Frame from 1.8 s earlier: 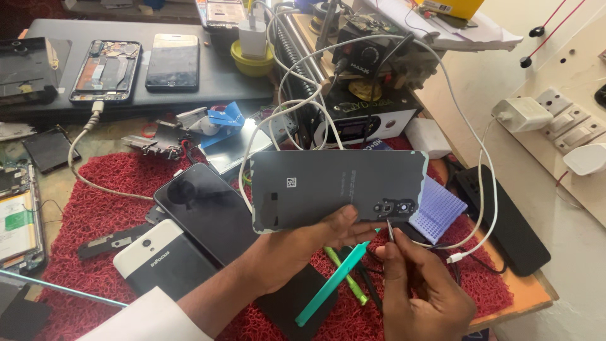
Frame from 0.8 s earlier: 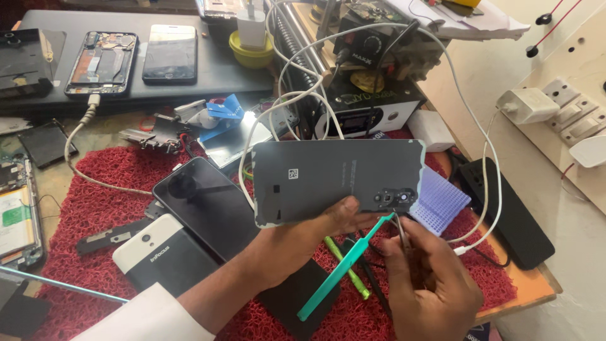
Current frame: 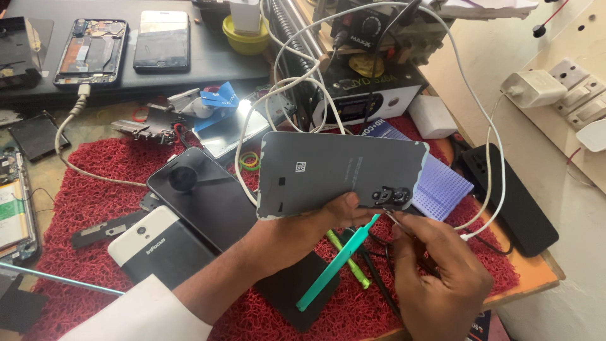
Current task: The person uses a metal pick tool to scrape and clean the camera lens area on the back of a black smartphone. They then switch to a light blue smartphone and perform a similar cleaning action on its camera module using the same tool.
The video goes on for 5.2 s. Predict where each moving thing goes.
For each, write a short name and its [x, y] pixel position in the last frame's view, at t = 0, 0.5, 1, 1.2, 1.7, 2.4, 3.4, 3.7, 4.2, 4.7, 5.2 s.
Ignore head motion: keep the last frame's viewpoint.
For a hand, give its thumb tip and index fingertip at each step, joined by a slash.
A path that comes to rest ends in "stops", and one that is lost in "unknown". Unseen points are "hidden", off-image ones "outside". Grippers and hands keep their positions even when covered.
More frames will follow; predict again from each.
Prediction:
left hand: [352, 196]/[368, 190] [353, 198]/[371, 190] [352, 194]/[376, 190] [351, 192]/[377, 190] [351, 193]/[376, 192] [346, 183]/[371, 179] [356, 190]/[376, 189] [357, 194]/[376, 192] [359, 192]/[384, 188] [360, 197]/[382, 188] [363, 203]/[377, 200]
right hand: [400, 228]/[403, 214] [395, 227]/[399, 212] [392, 228]/[397, 217] [390, 226]/[396, 219] [388, 226]/[397, 217] [397, 229]/[405, 214] [390, 233]/[399, 216] [398, 232]/[400, 211] [398, 227]/[403, 213] stops

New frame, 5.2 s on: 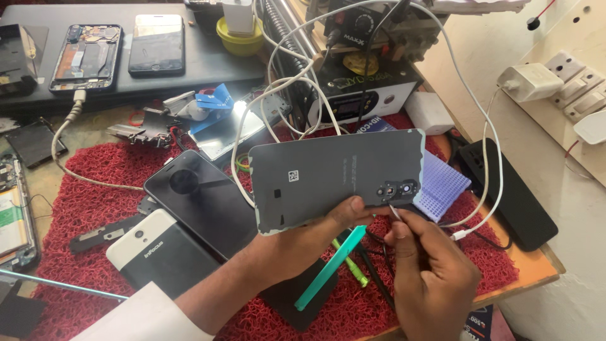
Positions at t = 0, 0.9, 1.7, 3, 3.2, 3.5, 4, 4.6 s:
dark grey smartphone back panel: [336, 179] [340, 178] [358, 164] [369, 171] [369, 172] [370, 172] stops
small metal pick tool: [395, 213] [395, 214] [418, 210] [417, 212] [419, 214] [416, 211] [415, 210] [424, 231]
left hand: [359, 202]/[374, 199] [359, 198]/[381, 191] [338, 182]/[352, 173] [345, 189]/[354, 173] [347, 192]/[357, 178] [348, 191]/[358, 179] [349, 192]/[358, 178] [347, 191]/[364, 180]
right hand: [398, 225]/[398, 209] [393, 227]/[398, 211] [420, 224]/[425, 214] [415, 224]/[419, 215] [410, 226]/[418, 214] [418, 223]/[418, 212] [415, 222]/[415, 213] [411, 223]/[421, 218]

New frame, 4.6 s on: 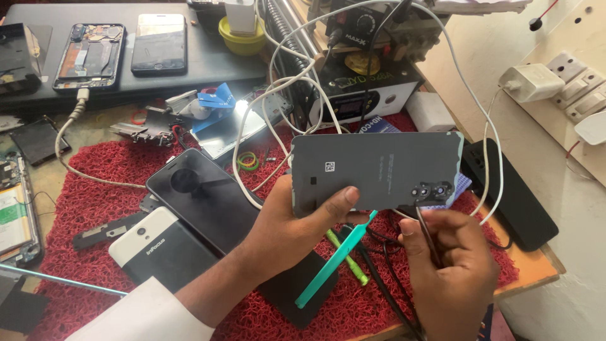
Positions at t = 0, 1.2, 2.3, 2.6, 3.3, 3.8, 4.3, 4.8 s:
small metal pick tool: [425, 230] [429, 209] [427, 215] [423, 211] stops
left hand: [350, 190]/[365, 179] [341, 190]/[359, 194] stops
right hand: [412, 223]/[422, 218] [430, 220]/[431, 211] [421, 221]/[431, 215] [425, 221]/[422, 218] [420, 223]/[432, 218] stops

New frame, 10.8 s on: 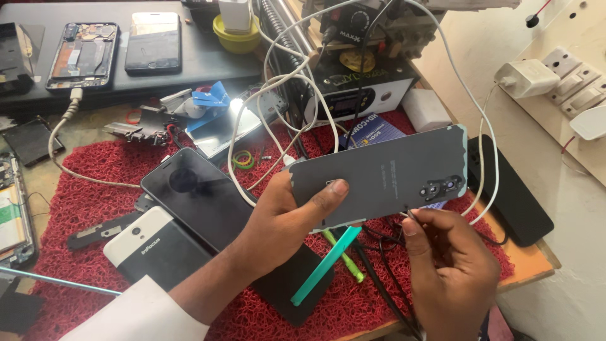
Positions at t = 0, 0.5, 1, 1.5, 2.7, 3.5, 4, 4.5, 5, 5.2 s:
dark grey smartphone back panel: [378, 177] [378, 176] [377, 177] [377, 176] [374, 175] [372, 216] [372, 216] [380, 232] stops
left hand: [339, 186]/[354, 193] [340, 186]/[355, 192] [339, 185]/[355, 188] [339, 183]/[355, 187] [339, 182]/[354, 186] [349, 201]/[364, 190] [339, 181]/[365, 195] [346, 192]/[364, 195] stops
right hand: [409, 223]/[414, 217] [411, 222]/[410, 213] [405, 225]/[414, 221] [406, 225]/[414, 219] [404, 224]/[413, 219] [468, 280]/[471, 262] [477, 272]/[479, 254] [458, 267]/[461, 258] [475, 274]/[454, 264] [473, 274]/[453, 268]

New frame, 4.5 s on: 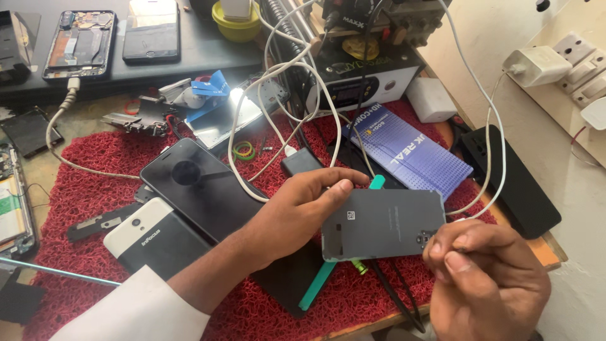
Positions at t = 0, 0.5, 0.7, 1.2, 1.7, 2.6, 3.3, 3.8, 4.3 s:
right hand: [462, 259]/[465, 250] [479, 266]/[458, 256] [477, 267]/[457, 261] [471, 251]/[445, 240] [478, 266]/[468, 255] [517, 262]/[490, 264] [482, 268]/[481, 257] [506, 279]/[500, 264] [499, 265]/[489, 258]

